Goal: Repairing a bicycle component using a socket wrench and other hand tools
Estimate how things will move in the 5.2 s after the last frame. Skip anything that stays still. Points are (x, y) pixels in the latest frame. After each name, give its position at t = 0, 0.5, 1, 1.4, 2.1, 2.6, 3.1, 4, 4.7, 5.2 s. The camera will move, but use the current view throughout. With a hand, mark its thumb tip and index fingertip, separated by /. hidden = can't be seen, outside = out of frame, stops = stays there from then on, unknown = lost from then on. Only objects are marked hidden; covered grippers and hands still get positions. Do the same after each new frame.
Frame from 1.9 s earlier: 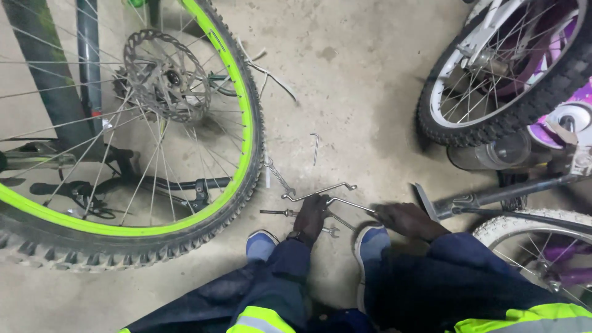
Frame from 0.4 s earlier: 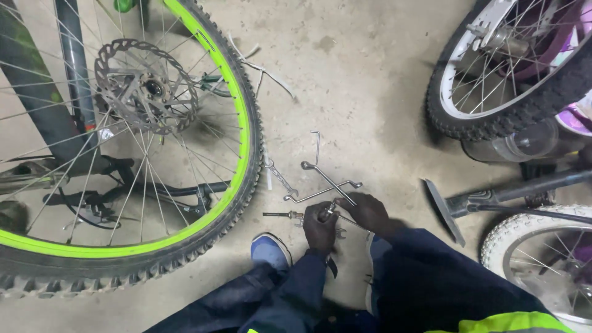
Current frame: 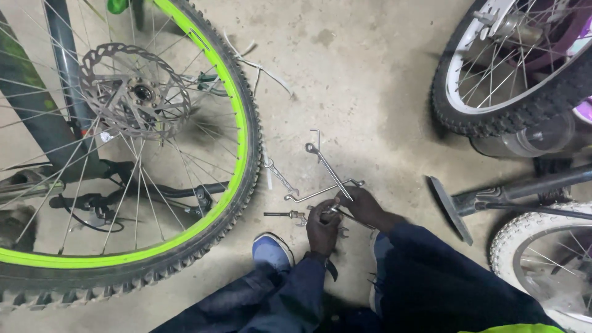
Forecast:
offset ring wrench: (335, 177) (340, 168) (343, 172) (350, 169) (348, 166) (371, 181) (385, 207) (393, 208) (389, 212) (389, 207)
short metal axle with cone nut: (331, 210) (332, 208) (336, 210) (342, 207) (344, 200) (343, 199) (350, 200) stops
flat steel spanner: (354, 220) (352, 215) hidden hidden hidden (360, 218) (365, 216) stops
left hand: (343, 217)/(336, 203) (342, 205)/(332, 197) (351, 209)/(339, 205) (352, 211)/(343, 205) (352, 204)/(342, 205) (345, 205)/(339, 202) (348, 205)/(342, 202) (350, 204)/(348, 200) stops
right hand: (340, 199)/(339, 202) (341, 198)/(337, 195) (341, 202)/(339, 198) (348, 199)/(345, 195) (346, 195)/(347, 189) (374, 208)/(376, 202) (406, 241)/(416, 233) (418, 224)/(415, 222) (416, 232)/(407, 223) (421, 229)/(414, 218)

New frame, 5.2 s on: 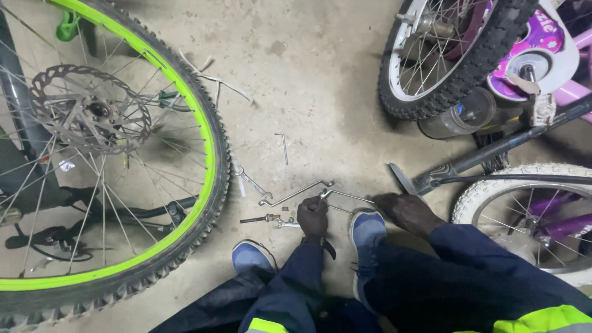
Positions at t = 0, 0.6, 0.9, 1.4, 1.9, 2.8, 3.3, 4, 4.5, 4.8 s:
offset ring wrench: (356, 197) (353, 198) (353, 195) (355, 192) (355, 194) (353, 197) (358, 197) (353, 210) (355, 200) (352, 199)
left hand: (325, 202)/(319, 201) (332, 207)/(319, 204) (333, 206)/(318, 202) (336, 201)/(318, 198) (335, 205)/(319, 203) (335, 207)/(319, 205) (341, 193)/(339, 196) (331, 195)/(328, 198) (324, 212)/(311, 206) (329, 212)/(319, 205)
right hand: (386, 212)/(379, 203) (381, 214)/(387, 208) (384, 203)/(385, 199) (386, 205)/(393, 202) (380, 211)/(386, 202) (385, 206)/(378, 197) (379, 217)/(393, 211) (371, 223)/(372, 212) (377, 216)/(389, 215) (372, 211)/(383, 208)

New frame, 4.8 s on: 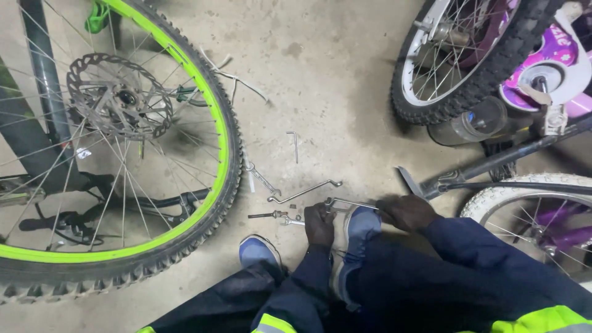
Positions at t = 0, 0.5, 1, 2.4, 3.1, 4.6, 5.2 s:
left hand: (336, 215)/(326, 208) (336, 215)/(326, 211) (334, 215)/(329, 213) (379, 215)/(368, 198) (378, 206)/(372, 207) (333, 213)/(324, 208) (331, 209)/(326, 199)
right hand: (378, 217)/(390, 215) (383, 212)/(381, 202) (384, 212)/(381, 205) (391, 212)/(390, 206) (388, 210)/(386, 201) (387, 220)/(386, 213) (401, 234)/(398, 215)

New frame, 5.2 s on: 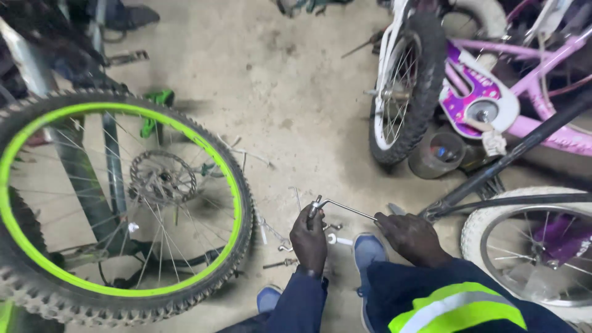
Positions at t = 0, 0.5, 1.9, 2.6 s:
offset ring wrench: (353, 211) (440, 289) outside outside
short metal axle with cone nut: (314, 207) hidden outside outside
left hand: (320, 214)/(317, 208) outside outside outside
right hand: (381, 230)/(376, 214) outside/(494, 320) outside outside

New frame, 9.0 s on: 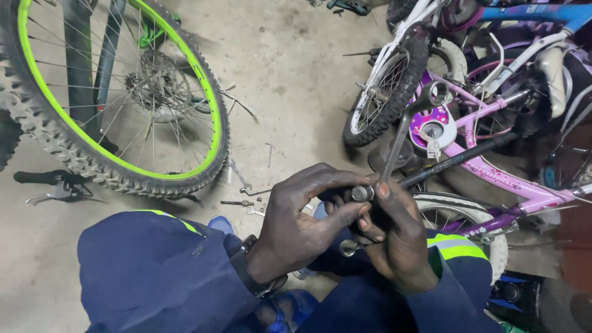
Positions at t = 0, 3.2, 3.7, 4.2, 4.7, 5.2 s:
offset ring wrench: (392, 159) hidden hidden (392, 164) (393, 176) (383, 181)
short metal axle with cone nut: (362, 193) hidden hidden (343, 183) (322, 139) (331, 146)

